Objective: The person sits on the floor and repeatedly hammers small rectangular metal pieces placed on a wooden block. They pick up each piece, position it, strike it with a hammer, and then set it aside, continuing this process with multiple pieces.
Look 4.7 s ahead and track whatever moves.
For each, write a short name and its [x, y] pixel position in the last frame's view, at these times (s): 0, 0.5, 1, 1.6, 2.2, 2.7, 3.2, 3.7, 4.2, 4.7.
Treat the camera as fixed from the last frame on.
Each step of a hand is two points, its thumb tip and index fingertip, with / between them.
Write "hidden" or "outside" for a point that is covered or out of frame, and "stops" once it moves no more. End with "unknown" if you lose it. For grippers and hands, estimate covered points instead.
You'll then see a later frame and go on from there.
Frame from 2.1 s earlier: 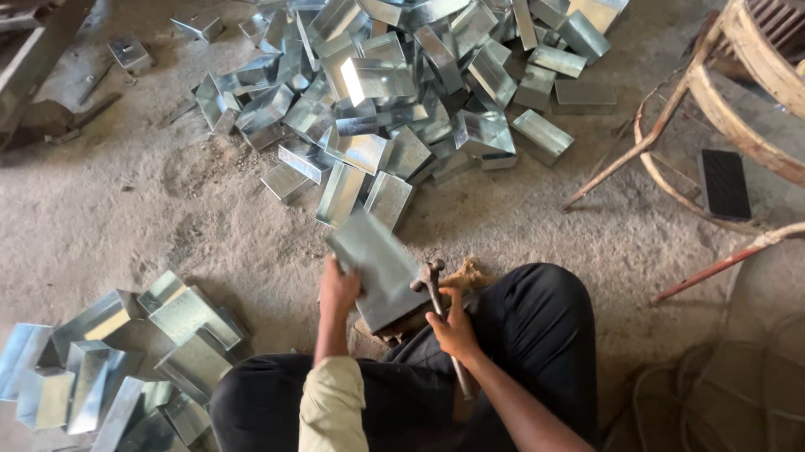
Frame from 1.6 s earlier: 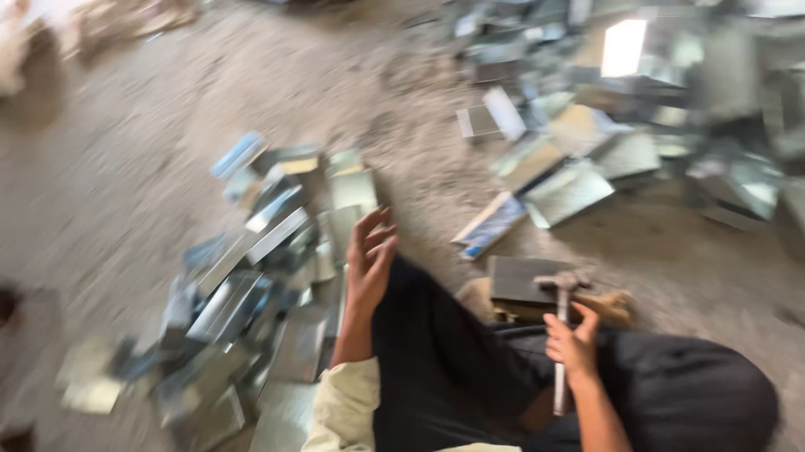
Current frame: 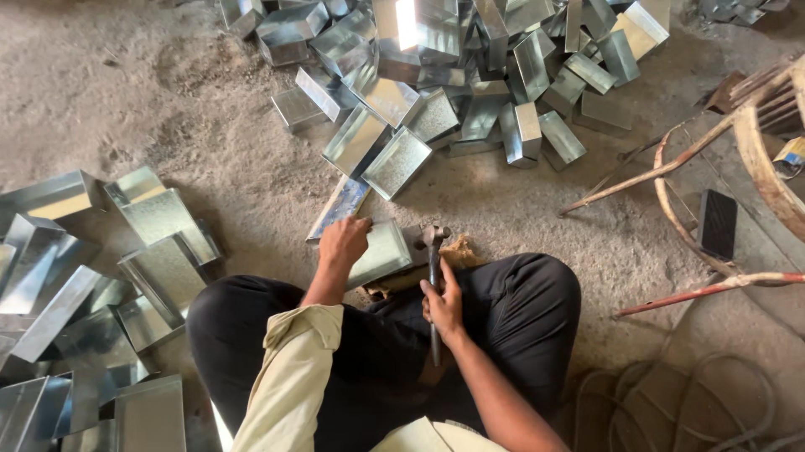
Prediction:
ball-peen hammer: [435, 279] [424, 256] [476, 239] [455, 249] [420, 256] [416, 260] [485, 243] [446, 254] [457, 258] [457, 279]
folded sheet-metal tray: [377, 254] [387, 259] [374, 240] [372, 241] [419, 234] [418, 239] [378, 250] [373, 251] [373, 254] [369, 240]
left hand: [365, 227]/[364, 227] [375, 240]/[386, 229] [386, 228]/[389, 217] [384, 233]/[385, 223] [400, 252]/[390, 230] [397, 253]/[387, 229] [388, 240]/[388, 232] [383, 243]/[384, 233] [381, 243]/[382, 232] [404, 263]/[387, 249]
right hand: [423, 283]/[439, 255] [423, 260]/[433, 234] [464, 259]/[484, 225] [447, 254]/[453, 225] [420, 261]/[423, 221] [418, 264]/[420, 229] [477, 266]/[494, 230] [443, 263]/[450, 234] [452, 268]/[460, 240] [452, 288]/[463, 258]

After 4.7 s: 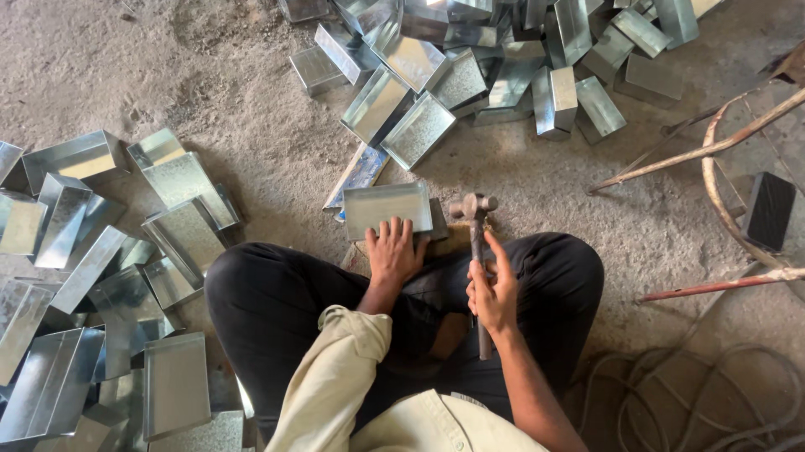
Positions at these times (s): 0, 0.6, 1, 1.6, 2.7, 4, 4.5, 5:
ball-peen hammer: [478, 255] [468, 250] [494, 255] [478, 271] [471, 265] [457, 236] [470, 237] [499, 235]
folded sheet-metal tray: [387, 210] [388, 206] [392, 226] [391, 229] [379, 213] [397, 242] [396, 224] [430, 210]
left hand: [423, 236]/[405, 220] [419, 229]/[406, 226] [416, 199]/[401, 220] [413, 197]/[399, 221] [397, 204]/[390, 204] [394, 223]/[406, 204] [414, 217]/[414, 210] [413, 226]/[407, 203]
right hand: [472, 265]/[486, 234] [463, 261]/[472, 232] [489, 278]/[506, 248] [471, 277]/[476, 244] [470, 281]/[475, 247] [457, 254]/[467, 224] [473, 246]/[485, 213] [494, 267]/[517, 221]

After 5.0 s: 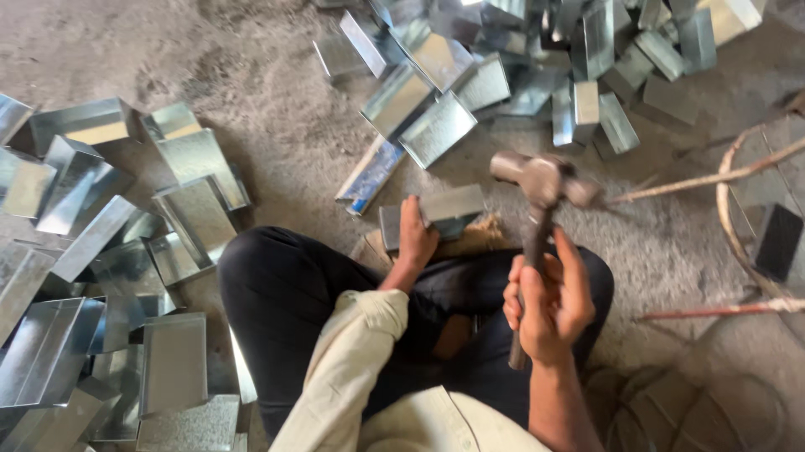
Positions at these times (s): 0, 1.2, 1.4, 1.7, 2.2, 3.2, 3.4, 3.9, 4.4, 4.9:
ball-peen hammer: [536, 239] [531, 260] [544, 254] [514, 247] [557, 259] [534, 291] [472, 274] [491, 266] [504, 256] [489, 269]
folded sheet-metal tray: [450, 206] [409, 225] [409, 213] [413, 200] [418, 218] [447, 206] [449, 201] [445, 205] [415, 222] [414, 223]
left hand: [431, 220]/[429, 197] [418, 207]/[419, 197] [427, 217]/[416, 197] [437, 236]/[421, 219] [440, 199]/[421, 214] [409, 199]/[414, 221] [412, 196]/[417, 216] [418, 192]/[425, 212] [441, 199]/[422, 220] [438, 199]/[418, 222]
right hand: [527, 269]/[556, 226] [527, 268]/[542, 235] [539, 271]/[557, 235] [502, 272]/[521, 242] [544, 289]/[574, 256] [511, 313]/[537, 282] [469, 287]/[476, 252] [490, 292]/[501, 253] [498, 272]/[514, 238] [482, 277]/[492, 248]

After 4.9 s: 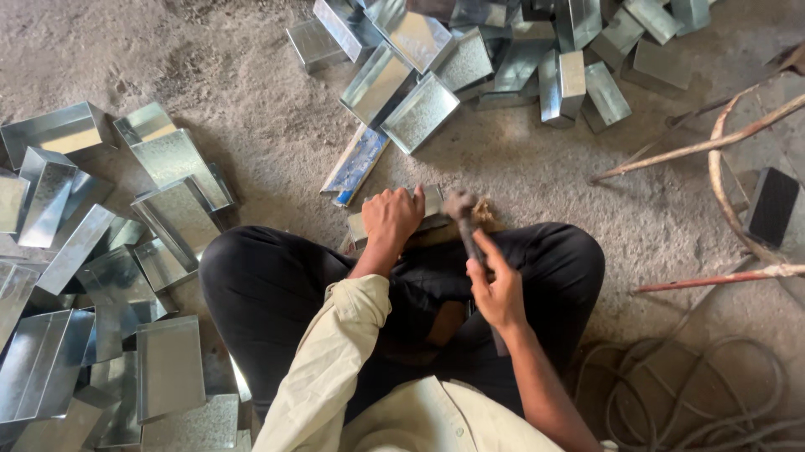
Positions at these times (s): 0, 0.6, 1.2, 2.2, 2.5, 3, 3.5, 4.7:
ball-peen hammer: [474, 254] [460, 255] [488, 246] [450, 243] [450, 252] [426, 247] stops
folded sheet-metal tray: [395, 213] [432, 193] [429, 183] [418, 109] [456, 77] [546, 3] stops
left hand: [421, 187]/[404, 211] [393, 194]/[406, 212] [395, 192]/[400, 205] [386, 131]/[367, 124] [366, 10]/outside [285, 79]/[253, 72] [209, 56]/[176, 70] [268, 99]/[255, 99]
right hand: [470, 262]/[478, 232] [461, 272]/[465, 238] [484, 262]/[494, 227] [440, 245]/[452, 222] [437, 252]/[443, 231] [350, 331]/[358, 311] [373, 341]/[379, 329] [301, 428]/[289, 443]

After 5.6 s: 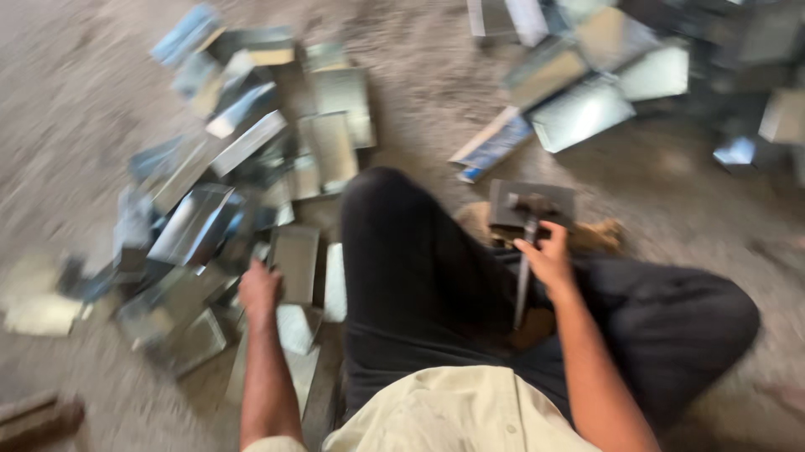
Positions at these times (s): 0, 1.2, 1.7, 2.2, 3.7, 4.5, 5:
ball-peen hammer: [527, 251] [593, 237] [572, 238] [610, 237] [562, 215] [635, 251] [584, 262]
folded sheet-metal tray: [292, 264] [522, 204] [510, 212] [528, 192] [571, 186] [543, 206] [523, 200]
left hand: [276, 271]/[262, 267] [521, 185]/[543, 166] [517, 189]/[536, 183] [550, 193]/[551, 184] [538, 202]/[541, 177] [525, 193]/[528, 167] [548, 226]/[552, 213]
right hand: [519, 242]/[542, 223] [580, 254]/[592, 237] [566, 240]/[587, 217] [600, 244]/[631, 217] [551, 224]/[570, 181] [621, 256]/[656, 225] [571, 261]/[603, 243]

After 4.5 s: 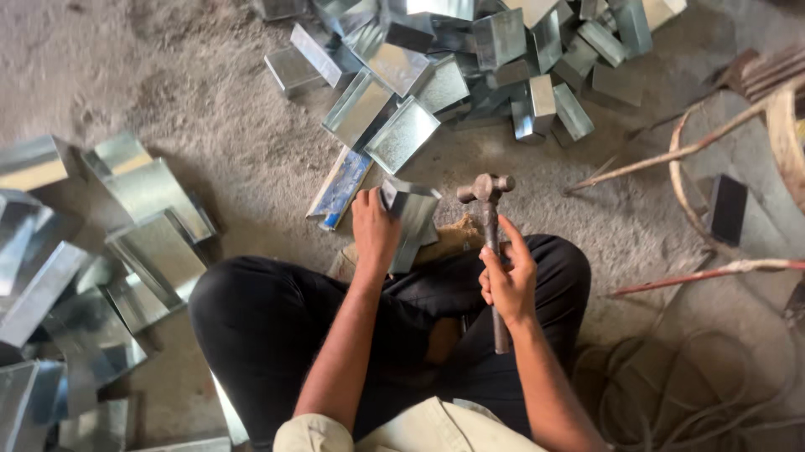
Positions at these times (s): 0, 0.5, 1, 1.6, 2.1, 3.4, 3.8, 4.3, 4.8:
ball-peen hammer: [492, 241] [457, 257] [478, 258] [485, 257] [479, 256] [480, 248] [475, 272] [530, 276] [480, 258]
folded sheet-metal tray: [407, 223] [385, 223] [404, 202] [397, 201] [399, 197] [394, 222] [418, 192] [436, 205] [435, 204]
left hand: [388, 215]/[382, 191] [417, 237]/[416, 224] [421, 231]/[417, 223] [414, 229]/[411, 221] [419, 227]/[414, 219] [419, 195]/[405, 216] [410, 180]/[403, 206] [400, 197]/[407, 214] [396, 197]/[404, 220]
right hand: [484, 251]/[498, 215] [446, 261]/[464, 236] [465, 266]/[488, 240] [479, 267]/[492, 236] [473, 270]/[485, 241] [476, 263]/[487, 235] [463, 284]/[486, 245] [520, 306]/[564, 255] [477, 279]/[482, 239]

